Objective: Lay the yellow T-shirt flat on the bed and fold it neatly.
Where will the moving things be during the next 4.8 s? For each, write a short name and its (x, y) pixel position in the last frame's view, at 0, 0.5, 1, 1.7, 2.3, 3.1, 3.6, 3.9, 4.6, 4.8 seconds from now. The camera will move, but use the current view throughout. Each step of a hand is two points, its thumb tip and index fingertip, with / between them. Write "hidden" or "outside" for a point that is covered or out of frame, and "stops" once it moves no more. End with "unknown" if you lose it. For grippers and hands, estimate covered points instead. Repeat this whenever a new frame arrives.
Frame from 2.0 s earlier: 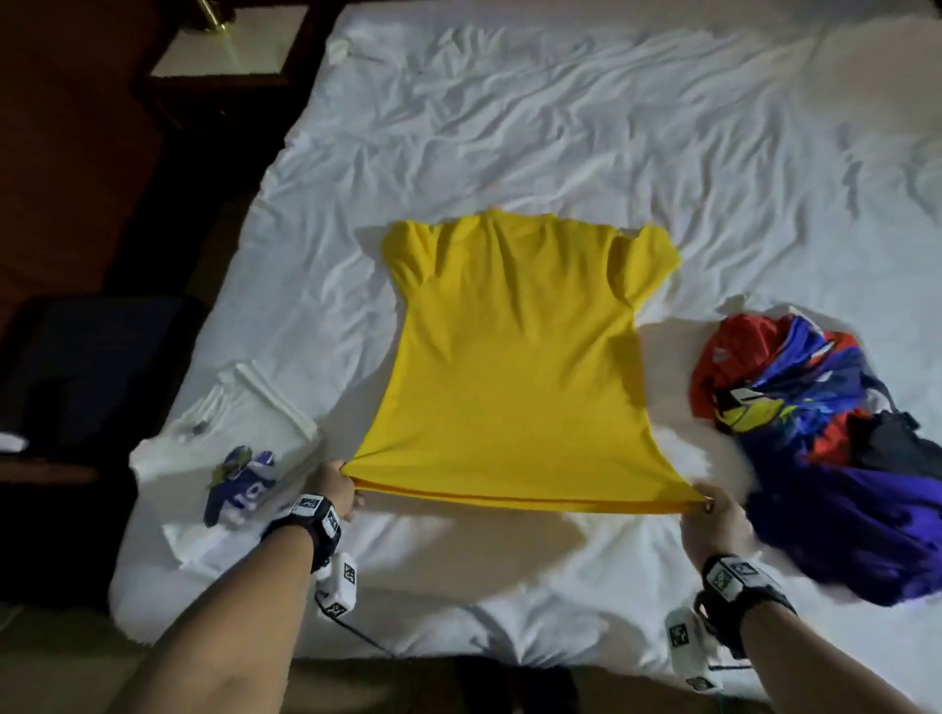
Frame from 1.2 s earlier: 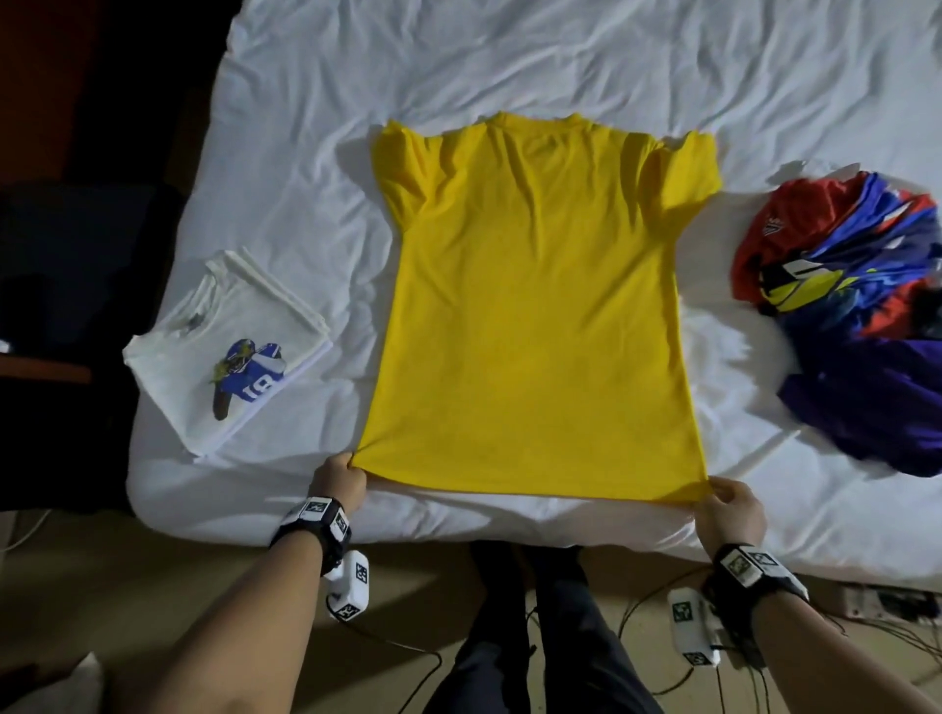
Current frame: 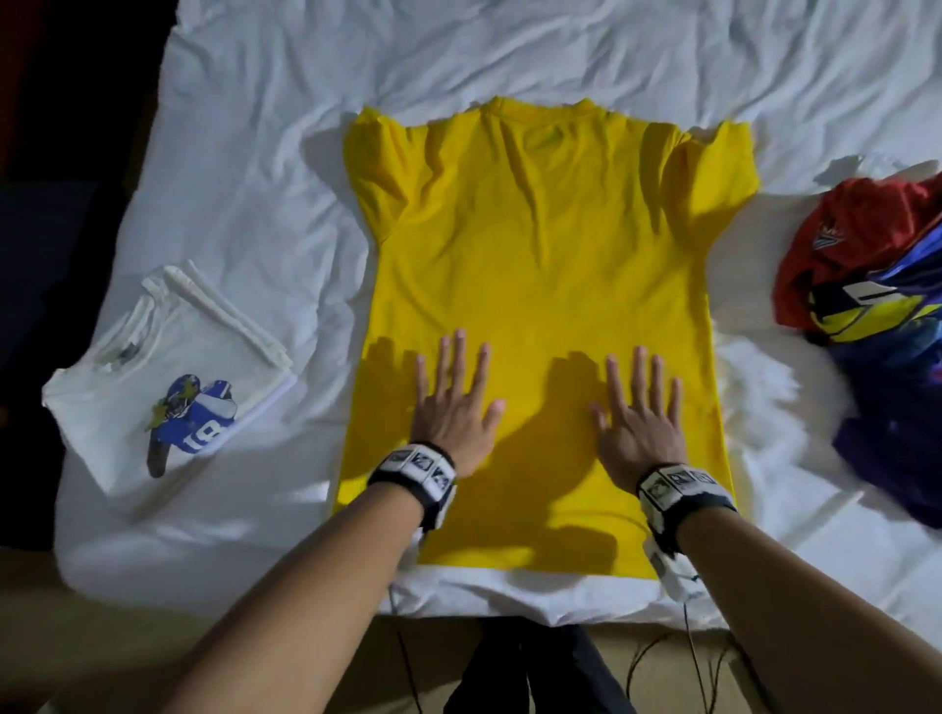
yellow T-shirt: (542, 321) (542, 321) (542, 321) (542, 321) (514, 311) (538, 269) (534, 268) (529, 274) (544, 258) (544, 258)
left hand: (501, 398)/(479, 343) (434, 320)/(390, 291) (476, 252)/(444, 216) (528, 189)/(520, 147) (647, 225)/(628, 193) stops
right hand: (598, 401)/(619, 358) (646, 322)/(682, 301) (613, 254)/(638, 224) (558, 194)/(573, 159) (733, 174)/(755, 175) (794, 174)/(799, 202) (802, 188)/(809, 197) (797, 221)/(795, 227) (684, 184)/(703, 153) (712, 219)/(725, 196)

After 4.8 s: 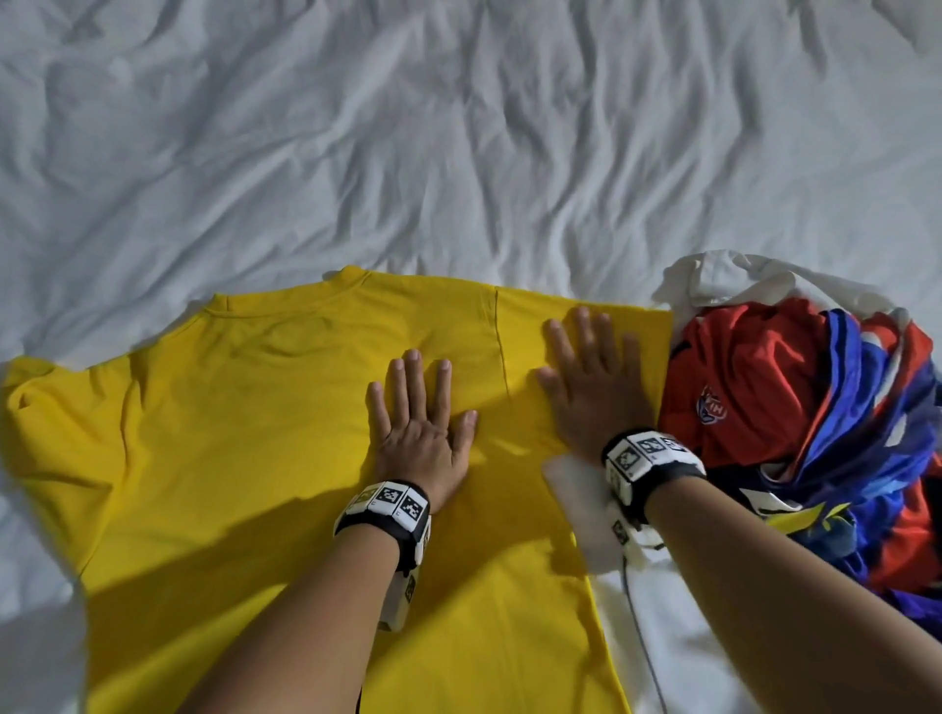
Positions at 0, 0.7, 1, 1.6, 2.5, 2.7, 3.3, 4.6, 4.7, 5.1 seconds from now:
yellow T-shirt: (316, 545) (316, 545) (316, 545) (271, 531) (133, 547) (154, 542) (93, 596) stops
left hand: (467, 410)/(436, 361) (456, 417)/(444, 369) (152, 466)/(146, 424) (67, 432)/(75, 442) outside outside (5, 494)/outside (159, 425)/(125, 374) (153, 411)/(107, 366) (218, 407)/(180, 361)
right hand: (547, 372)/(558, 328) (548, 387)/(579, 337) (324, 430)/(341, 370) (141, 443)/(157, 384) (137, 447)/(150, 387) (135, 449)/(152, 387) (133, 447)/(150, 387) (274, 401)/(285, 343) (301, 377)/(325, 320) (404, 351)/(412, 321)

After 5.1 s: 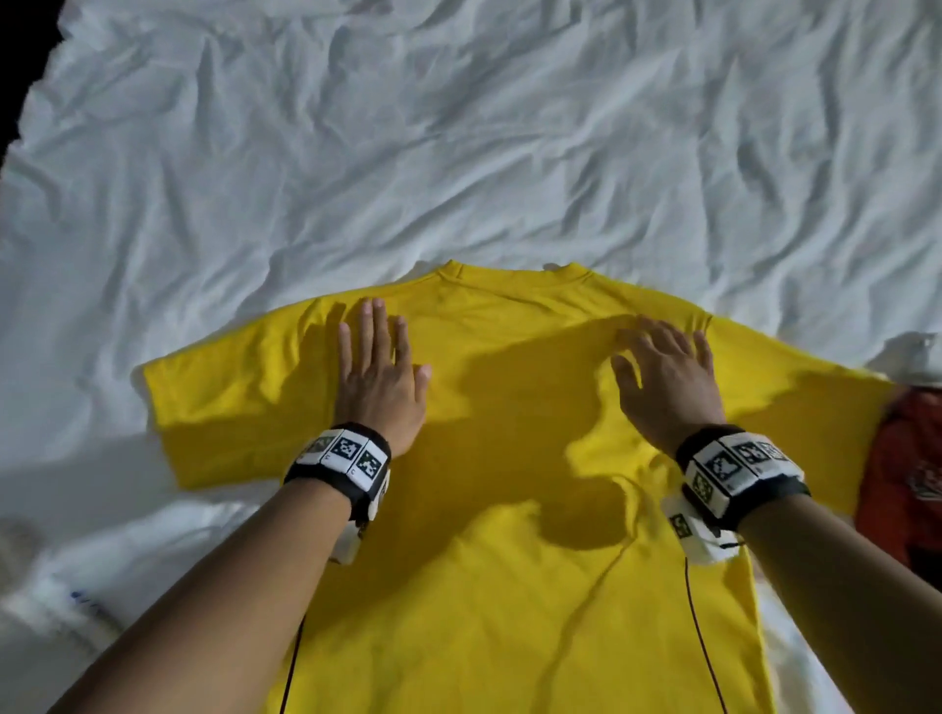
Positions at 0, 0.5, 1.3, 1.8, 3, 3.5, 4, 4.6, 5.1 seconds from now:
yellow T-shirt: (515, 556) (509, 551) (500, 568) (468, 566) (465, 651) (470, 639) (463, 619) (467, 585) (467, 585)
left hand: (430, 365)/(404, 313) (748, 499)/(695, 494) (646, 485)/(650, 490) (563, 492)/(563, 503) outside outside outside (536, 597)/(518, 587) (539, 609)/(511, 536)
right hand: (619, 357)/(622, 330) (703, 333)/(708, 311) (667, 286)/(653, 287) (611, 396)/(617, 365) outside outside outside outside/(633, 635) (604, 678)/(622, 597)

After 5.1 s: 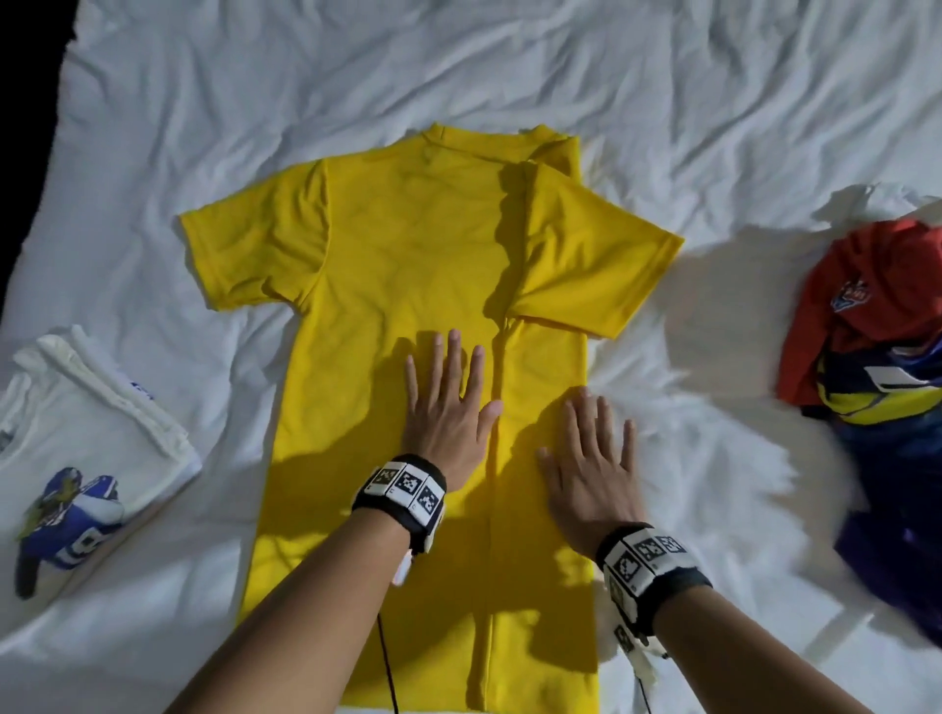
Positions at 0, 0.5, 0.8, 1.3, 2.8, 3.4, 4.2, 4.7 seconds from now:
yellow T-shirt: (439, 397) (439, 397) (439, 397) (439, 336) (453, 411) (449, 424) (461, 403) (464, 401)
left hand: (496, 399)/(477, 347) (315, 324)/(293, 327) (323, 316)/(306, 323) (318, 305)/(312, 313) (352, 570)/(338, 551) (403, 621)/(407, 574) (436, 598)/(440, 589) (389, 558)/(384, 496)
right hand: (546, 448)/(569, 399) (389, 286)/(401, 253) (328, 203)/(338, 182) (318, 170)/(332, 172) (419, 451)/(409, 440) (436, 465)/(461, 422) (450, 419)/(479, 390) (409, 551)/(422, 485)

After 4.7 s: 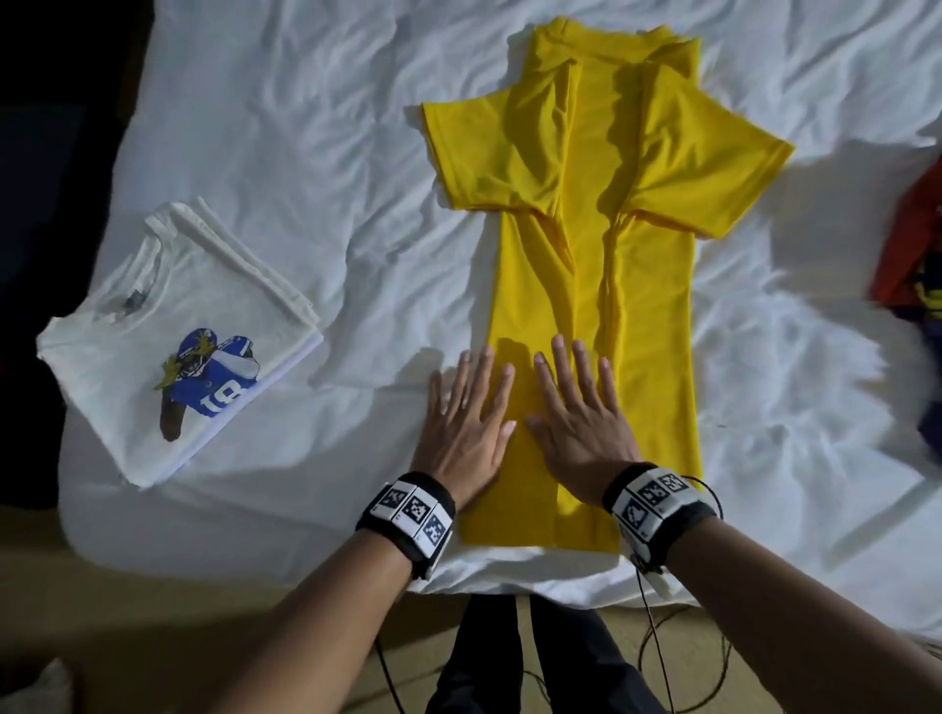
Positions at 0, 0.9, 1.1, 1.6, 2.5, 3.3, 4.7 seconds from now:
yellow T-shirt: (595, 277) (602, 267) (601, 249) (596, 236) (599, 254) (598, 255) (613, 236)
left hand: (510, 422)/(503, 370) (464, 208)/(469, 187) (467, 221)/(465, 208) (495, 144)/(484, 137) (521, 199)/(506, 199) (511, 172)/(485, 130) (673, 179)/(671, 191)
right hand: (532, 414)/(542, 359) (537, 208)/(548, 242) (518, 182)/(516, 235) (551, 167)/(561, 187) (616, 207)/(643, 204) (561, 244)/(592, 204) (756, 78)/(770, 117)

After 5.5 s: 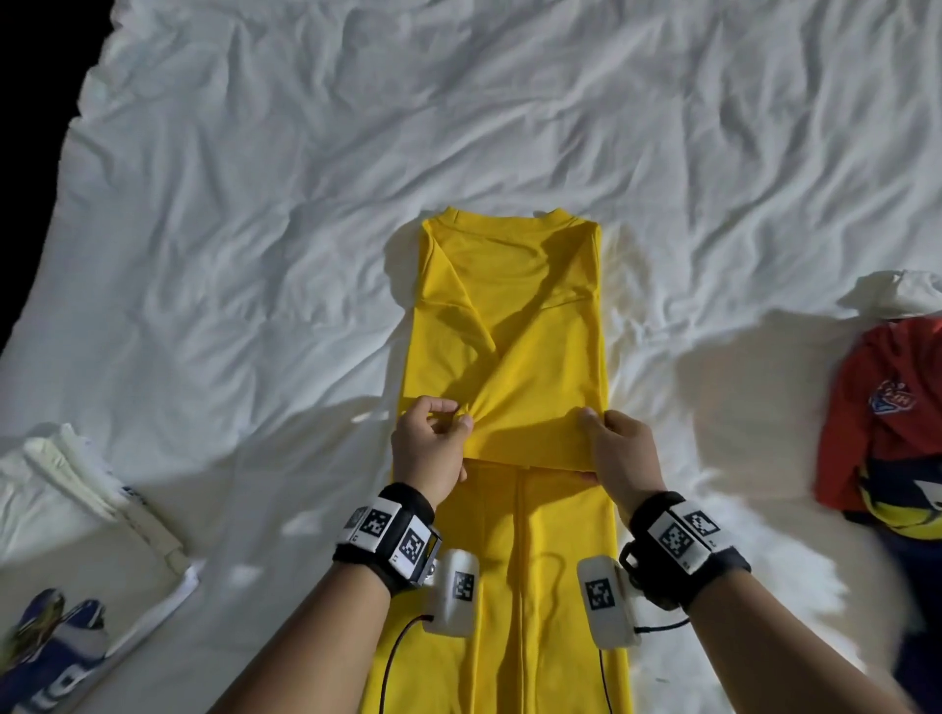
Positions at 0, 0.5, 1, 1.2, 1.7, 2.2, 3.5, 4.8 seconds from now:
yellow T-shirt: (508, 478) (504, 464) (505, 465) (507, 468) (507, 468) (507, 468) (501, 488) (509, 411)
left hand: (466, 413)/(458, 408) (548, 434)/(543, 376) (573, 436)/(567, 373) (560, 420)/(545, 360) (476, 429)/(449, 378) (475, 489)/(441, 426) outside (425, 384)/(400, 381)
right hand: (584, 407)/(583, 439) (598, 304)/(610, 308) (578, 247)/(588, 256) (603, 275)/(616, 249) (574, 418)/(603, 375) (560, 508)/(586, 446) outside (597, 389)/(623, 366)

